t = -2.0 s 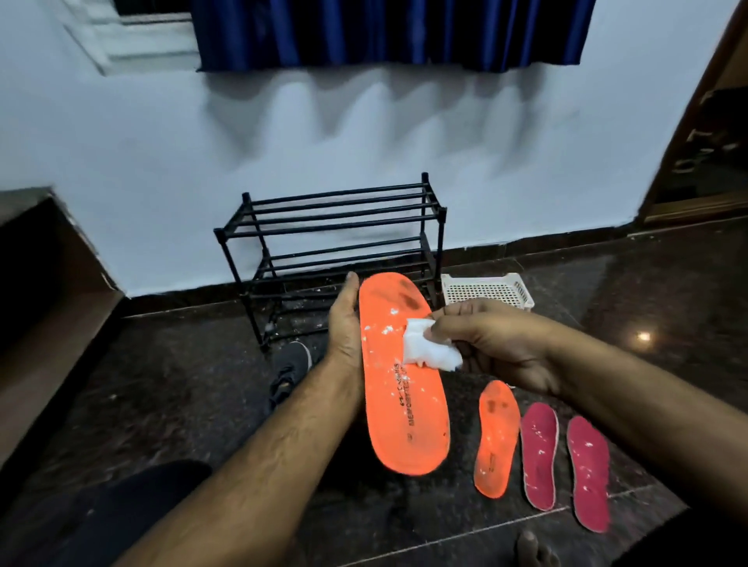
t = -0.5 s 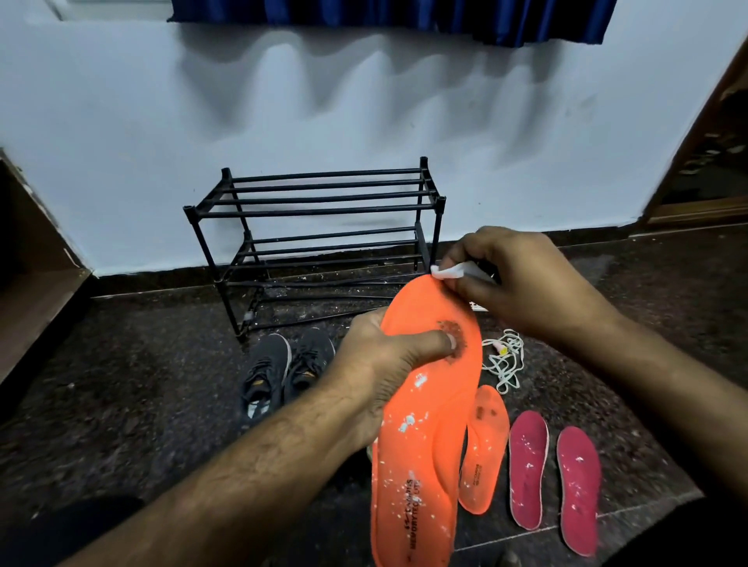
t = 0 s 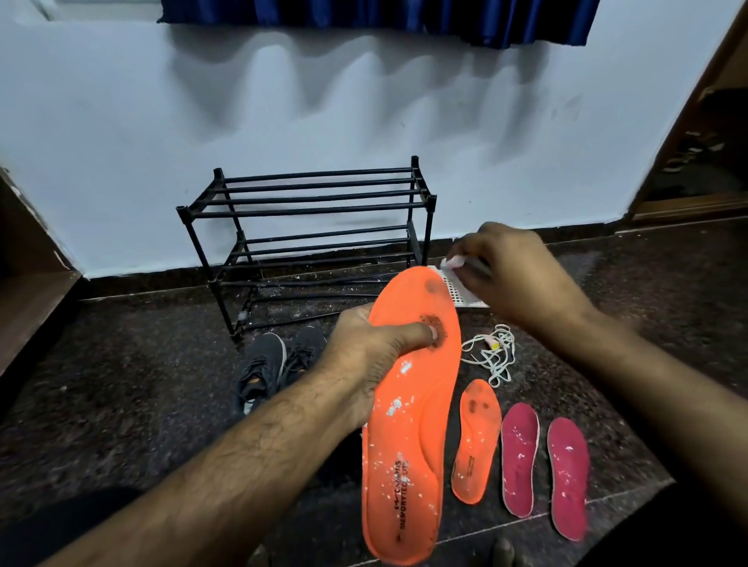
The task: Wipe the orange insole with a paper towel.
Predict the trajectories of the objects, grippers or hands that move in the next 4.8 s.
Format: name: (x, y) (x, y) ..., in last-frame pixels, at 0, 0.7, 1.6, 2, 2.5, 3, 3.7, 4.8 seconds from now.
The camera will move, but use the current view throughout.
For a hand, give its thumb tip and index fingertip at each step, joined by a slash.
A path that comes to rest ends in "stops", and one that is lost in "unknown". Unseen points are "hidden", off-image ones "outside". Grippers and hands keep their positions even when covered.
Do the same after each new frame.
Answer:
orange insole: (409, 412) (408, 419) (398, 368) (401, 356) (394, 349) (400, 338) (393, 339) (382, 331)
white paper towel: (453, 263) (409, 312) (426, 356) (421, 296) (395, 323) (402, 287) (392, 301) (415, 267)
left hand: (444, 342)/(426, 325) (438, 346)/(425, 325) (415, 302)/(401, 298) (397, 292)/(381, 292) (395, 283)/(375, 281) (379, 276)/(366, 275) (379, 278)/(361, 277) (374, 271)/(354, 272)
right hand: (451, 266)/(443, 264) (410, 304)/(399, 297) (417, 338)/(421, 336) (429, 294)/(423, 289) (380, 325)/(373, 326) (393, 300)/(385, 296) (371, 316)/(368, 315) (400, 279)/(395, 273)

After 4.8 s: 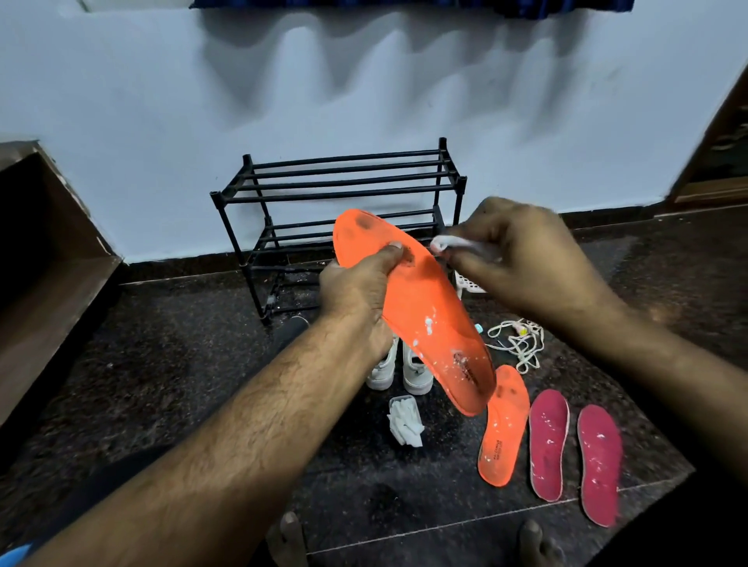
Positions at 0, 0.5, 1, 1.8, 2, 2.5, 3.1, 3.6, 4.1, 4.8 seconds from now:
orange insole: (417, 310) (415, 313) (413, 317) (432, 326) (437, 314) (446, 323) (445, 338) (436, 341) (442, 327) (419, 296)
white paper towel: (453, 244) (438, 262) (420, 282) (475, 266) (480, 264) (500, 227) (450, 265) (443, 294) (455, 267) (429, 316)

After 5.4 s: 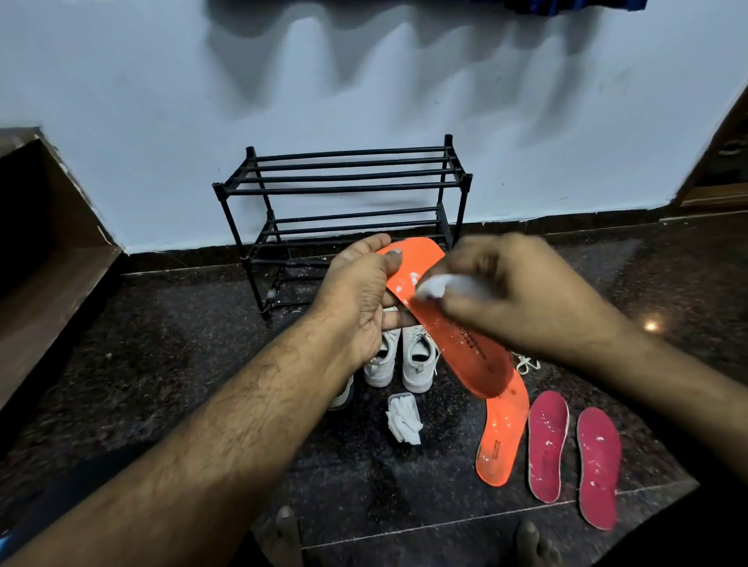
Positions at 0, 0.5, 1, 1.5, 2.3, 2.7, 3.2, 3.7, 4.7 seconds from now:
orange insole: (442, 316) (450, 328) (451, 327) (449, 323) (442, 349) (443, 348) (451, 331) (427, 315) (419, 271)
white paper towel: (444, 286) (439, 294) (433, 292) (429, 281) (410, 327) (404, 312) (434, 260) (454, 232) (400, 303)
left hand: (399, 256)/(397, 239) (404, 262)/(410, 240) (403, 261)/(412, 238) (403, 262)/(415, 236) (402, 276)/(407, 242) (403, 275)/(412, 248) (400, 247)/(423, 245) (380, 253)/(404, 238) (394, 259)/(399, 239)
right hand: (436, 292)/(425, 292) (431, 303)/(416, 299) (432, 301)/(408, 292) (443, 285)/(404, 273) (417, 329)/(393, 330) (415, 312)/(385, 308) (444, 270)/(417, 256) (450, 237)/(430, 224) (433, 352)/(403, 336)

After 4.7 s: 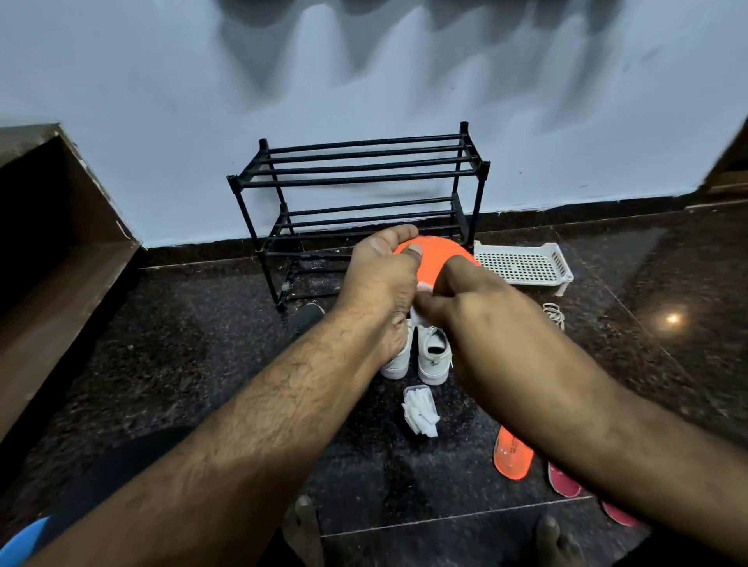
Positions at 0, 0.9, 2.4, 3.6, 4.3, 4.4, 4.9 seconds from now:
orange insole: (438, 260) (446, 292) (438, 297) (443, 295) (454, 289) stops
white paper towel: (421, 292) (433, 273) (445, 313) (488, 260) (520, 242) (513, 243) (500, 249)
left hand: (413, 248)/(417, 227) (402, 244)/(397, 225) (412, 247)/(421, 236) (441, 245)/(446, 208) (443, 247)/(460, 227) (441, 248)/(455, 227) (441, 246)/(440, 212)
right hand: (455, 342)/(424, 326) (449, 278)/(432, 275) (445, 315)/(426, 319) (485, 253)/(476, 252) (498, 236)/(477, 218) (495, 253)/(475, 215) (489, 255)/(475, 243)

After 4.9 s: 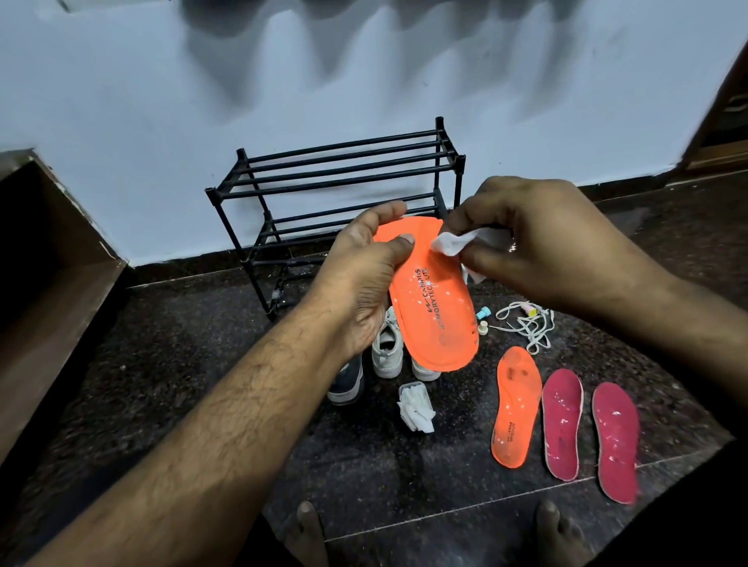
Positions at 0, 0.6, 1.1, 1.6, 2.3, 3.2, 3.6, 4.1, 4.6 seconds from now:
orange insole: (428, 286) (431, 286) (430, 289) (440, 296) (404, 276) (388, 272) (391, 276) (386, 275) (395, 278)
white paper towel: (467, 243) (456, 238) (447, 250) (443, 263) (466, 233) (433, 298) (426, 291) (455, 321) (446, 310)
left hand: (412, 244)/(410, 210) (414, 239)/(413, 212) (413, 245)/(414, 215) (415, 248)/(415, 220) (378, 243)/(376, 212) (372, 245)/(381, 209) (378, 253)/(388, 219) (370, 254)/(388, 226) (369, 250)/(388, 230)
right hand: (457, 250)/(443, 240) (449, 241)/(443, 226) (437, 256)/(430, 248) (437, 269)/(420, 263) (447, 246)/(440, 241) (422, 314)/(407, 311) (424, 299)/(409, 293) (463, 317)/(431, 323) (446, 325)/(428, 329)

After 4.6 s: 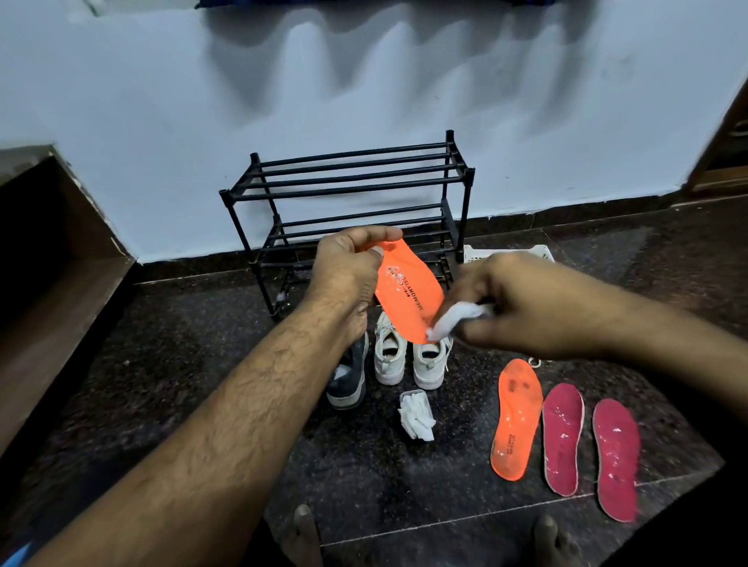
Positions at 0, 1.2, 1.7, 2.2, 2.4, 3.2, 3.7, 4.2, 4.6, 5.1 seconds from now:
orange insole: (404, 284) (433, 294) (437, 304) (450, 298) (440, 312) (447, 299) (422, 289) (406, 268) stops
white paper towel: (456, 317) (446, 269) (448, 278) (441, 243) (422, 290) (465, 260) (455, 248) (425, 287) (447, 254) (453, 274)
left hand: (381, 256)/(400, 238) (409, 248)/(424, 229) (410, 246)/(426, 229) (420, 252)/(434, 226) (410, 248)/(429, 226) (413, 252)/(430, 237) (390, 242)/(402, 223) (381, 235)/(372, 202) (374, 235)/(350, 227) (375, 236)/(359, 237)
right hand: (455, 332)/(437, 334) (441, 278)/(415, 271) (438, 287)/(414, 280) (447, 253)/(413, 242) (433, 286)/(397, 280) (471, 260)/(425, 263) (464, 255)/(421, 249) (442, 283)/(395, 274) (463, 262)/(419, 256) (455, 280)/(423, 263)

